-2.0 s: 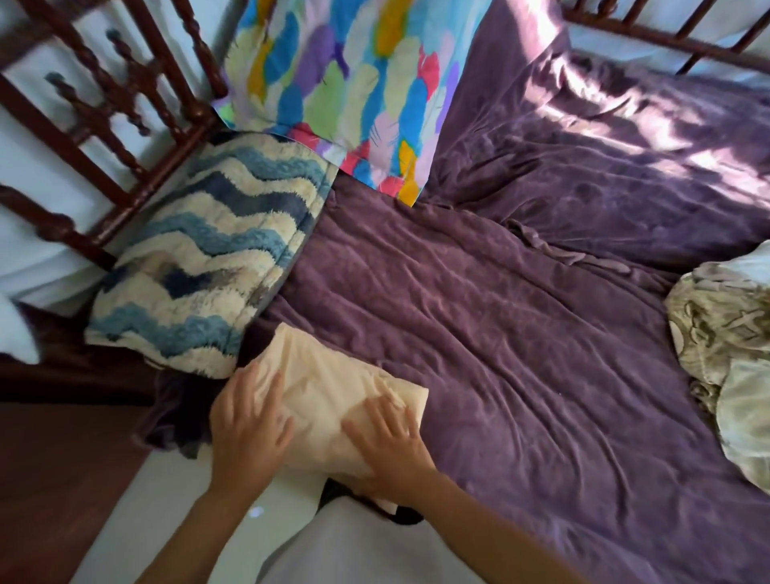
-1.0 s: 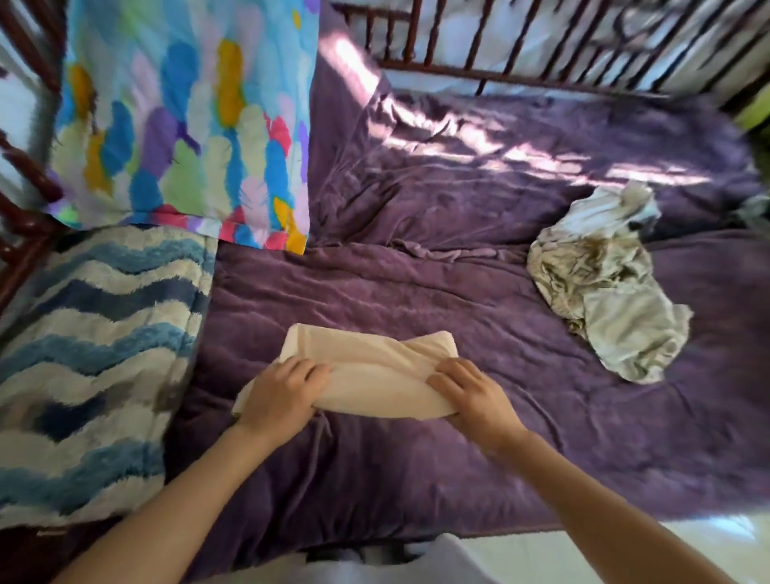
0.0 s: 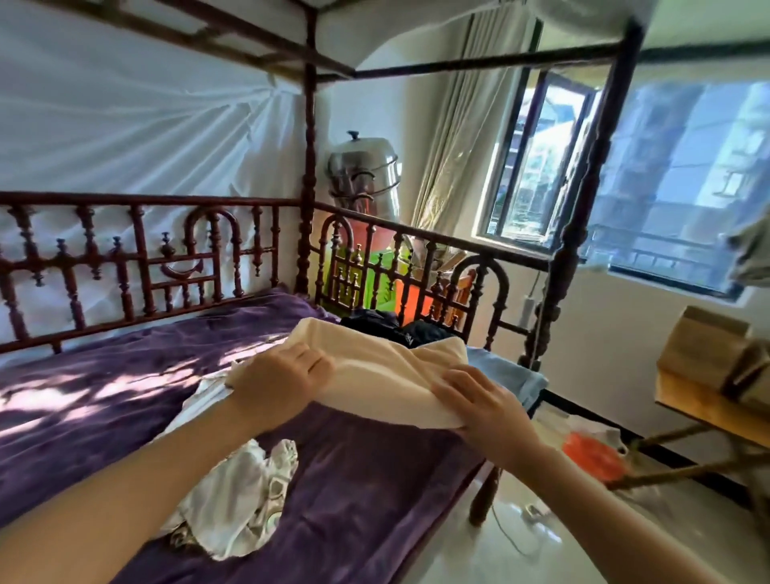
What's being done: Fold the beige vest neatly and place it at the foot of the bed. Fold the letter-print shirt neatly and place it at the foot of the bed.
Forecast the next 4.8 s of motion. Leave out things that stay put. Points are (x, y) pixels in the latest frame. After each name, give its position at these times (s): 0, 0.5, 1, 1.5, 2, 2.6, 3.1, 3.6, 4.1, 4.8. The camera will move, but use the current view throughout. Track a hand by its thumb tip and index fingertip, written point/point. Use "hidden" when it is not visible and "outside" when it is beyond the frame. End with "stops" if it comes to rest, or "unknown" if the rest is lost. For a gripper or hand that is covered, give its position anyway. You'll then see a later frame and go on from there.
beige vest: (375, 377) (365, 290) (367, 331) (379, 309) (378, 314) (371, 314) stops
letter-print shirt: (235, 496) (235, 496) (235, 496) (235, 496) (235, 496) (235, 496) (235, 496) (235, 496) (235, 496) (218, 518)
left hand: (311, 372)/(321, 365) (324, 287)/(334, 273) (348, 311)/(352, 314) (370, 288)/(369, 294) (358, 335)/(348, 320) (313, 341)/(295, 329) (272, 342)/(249, 318) (155, 523)/(99, 502) outside (171, 530)/(153, 533)
right hand: (436, 415)/(431, 383) (414, 310)/(405, 280) (408, 327)/(401, 321) (415, 315)/(415, 301) (389, 330)/(384, 321) (365, 302)/(357, 296) (335, 298)/(320, 281) (263, 388)/(233, 371) (236, 489)/(209, 480) (244, 464)/(249, 441)

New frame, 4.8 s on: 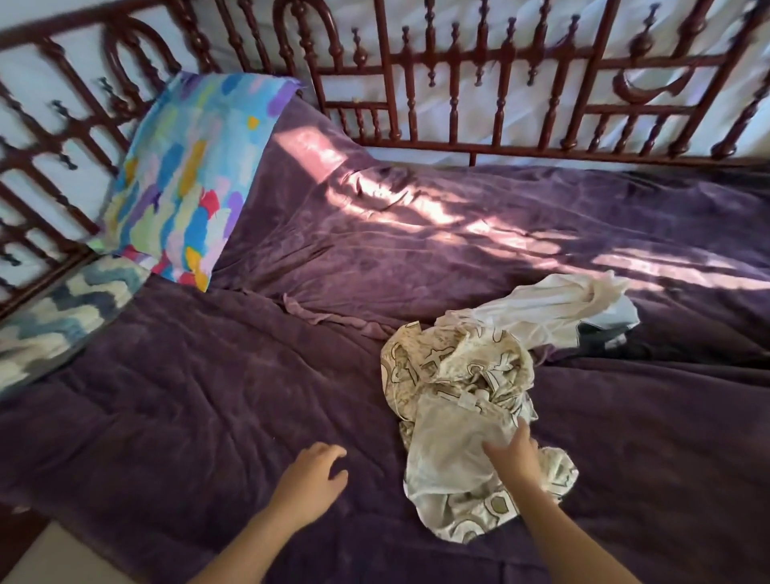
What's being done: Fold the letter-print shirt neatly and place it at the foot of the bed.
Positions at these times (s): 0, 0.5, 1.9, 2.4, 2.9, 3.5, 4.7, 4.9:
letter-print shirt: (463, 427) (462, 430) (186, 273) (377, 508) (424, 531) (444, 525) (415, 533) (408, 537)
left hand: (347, 459)/(348, 438) (341, 450)/(342, 434) outside (199, 233)/(207, 251) (370, 430)/(365, 444) (458, 462)/(454, 449) (419, 434)/(415, 413) (415, 451)/(416, 428)
right hand: (482, 444)/(517, 418) (506, 439)/(495, 424) outside (429, 463)/(399, 459) (497, 554)/(478, 550) (493, 500)/(506, 519) (454, 511)/(444, 478) (449, 533)/(431, 535)

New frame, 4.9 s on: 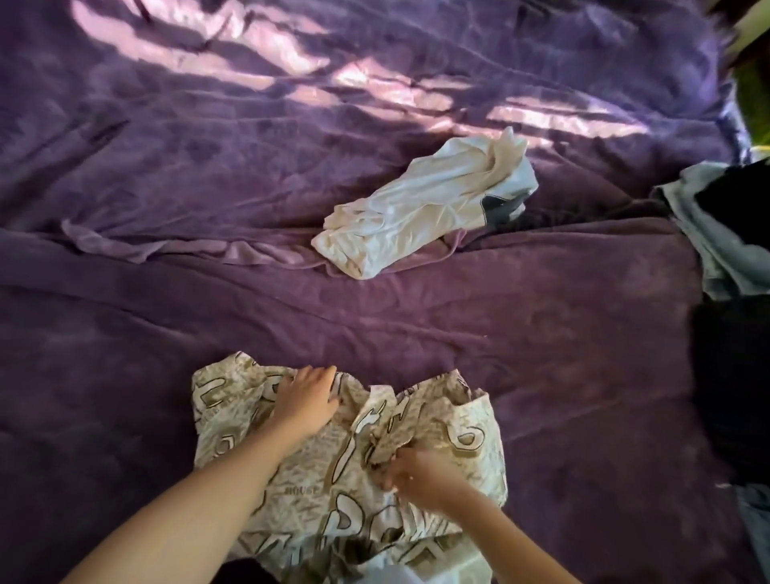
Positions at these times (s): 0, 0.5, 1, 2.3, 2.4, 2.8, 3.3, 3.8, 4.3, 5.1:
letter-print shirt: (349, 470) (338, 454) (303, 437) (342, 440) (338, 478) (324, 477) (326, 436) (334, 445) (329, 460) (311, 543)
left hand: (337, 388)/(331, 361) (245, 377)/(237, 379) (66, 208)/(39, 200) (132, 576)/(133, 561) outside outside outside outside outside outside
right hand: (397, 469)/(378, 474) (447, 392)/(445, 386) (532, 246)/(508, 212) (534, 569)/(528, 556) outside/(556, 579) outside (456, 566)/(469, 554) (458, 573)/outside outside outside

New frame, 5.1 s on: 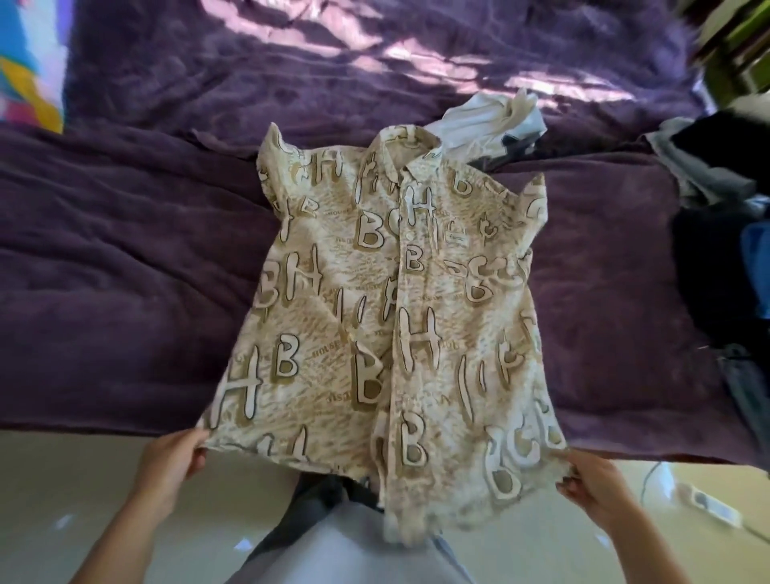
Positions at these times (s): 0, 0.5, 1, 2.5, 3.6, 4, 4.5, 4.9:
letter-print shirt: (391, 319) (387, 314) (400, 295) (388, 281) (397, 264) (406, 256) (402, 249) (401, 316)
left hand: (209, 426)/(209, 443) (250, 374)/(237, 365) (396, 272)/(386, 259) (283, 233)/(276, 238) (358, 266)/(388, 210) (354, 217)/(349, 219) (345, 155)/(340, 160) (281, 315)/(312, 290)
right hand: (547, 459)/(561, 464) (524, 395)/(526, 402) (523, 289)/(529, 295) (420, 270)/(419, 253) (428, 253)/(443, 254) (457, 231)/(464, 229) (493, 199)/(494, 203) (522, 354)/(512, 339)

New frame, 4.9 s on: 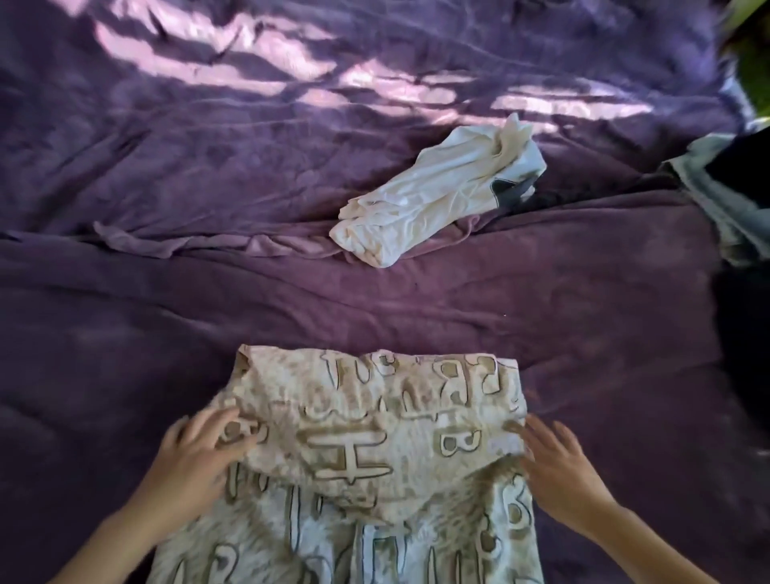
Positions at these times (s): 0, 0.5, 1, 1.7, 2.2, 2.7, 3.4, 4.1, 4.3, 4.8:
letter-print shirt: (373, 464) (360, 478) (344, 485) (343, 566) (342, 561) (326, 525) (331, 507) outside (168, 547) (174, 532)
left hand: (212, 490)/(252, 447) (292, 365)/(294, 329) (220, 282)/(215, 272) (230, 519)/(222, 508) (252, 444)/(256, 429) (186, 482)/(197, 462) (326, 583)/(296, 519) (248, 525)/(249, 502) (126, 496)/(170, 482) (174, 535)/(147, 486)
right hand: (533, 498)/(519, 476) (470, 375)/(462, 329) (512, 311)/(511, 296) (474, 517)/(475, 493) (492, 442)/(472, 414) (510, 481)/(503, 454) (466, 497)/(519, 467) (203, 535)/(234, 479) (224, 541)/(237, 500) outside/(256, 496)

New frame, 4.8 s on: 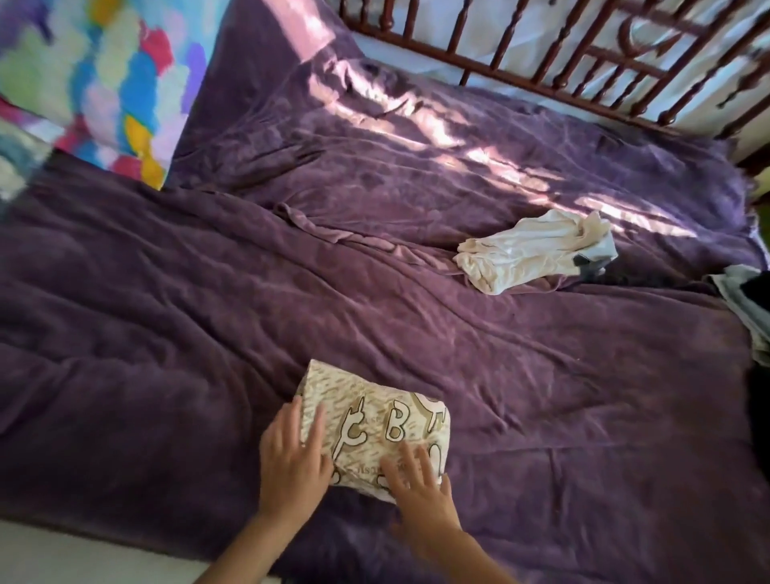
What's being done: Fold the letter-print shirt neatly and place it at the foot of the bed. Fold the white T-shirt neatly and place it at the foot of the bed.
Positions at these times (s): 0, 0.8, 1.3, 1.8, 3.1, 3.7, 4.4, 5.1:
letter-print shirt: (371, 431) (494, 365) outside outside hidden outside outside hidden
white T-shirt: (535, 252) (535, 252) (535, 252) (535, 252) (535, 252) (535, 252) (535, 252) (576, 245)
left hand: (330, 451)/(321, 403) (446, 378)/(483, 353) outside outside (696, 340)/(624, 297) (456, 343)/(464, 316) (526, 327)/(525, 304) (511, 274)/(517, 272)
right hand: (390, 528)/(386, 442) (577, 424)/(580, 395) outside outside outside (658, 368)/(649, 336) (628, 313)/(624, 302) (581, 301)/(575, 289)

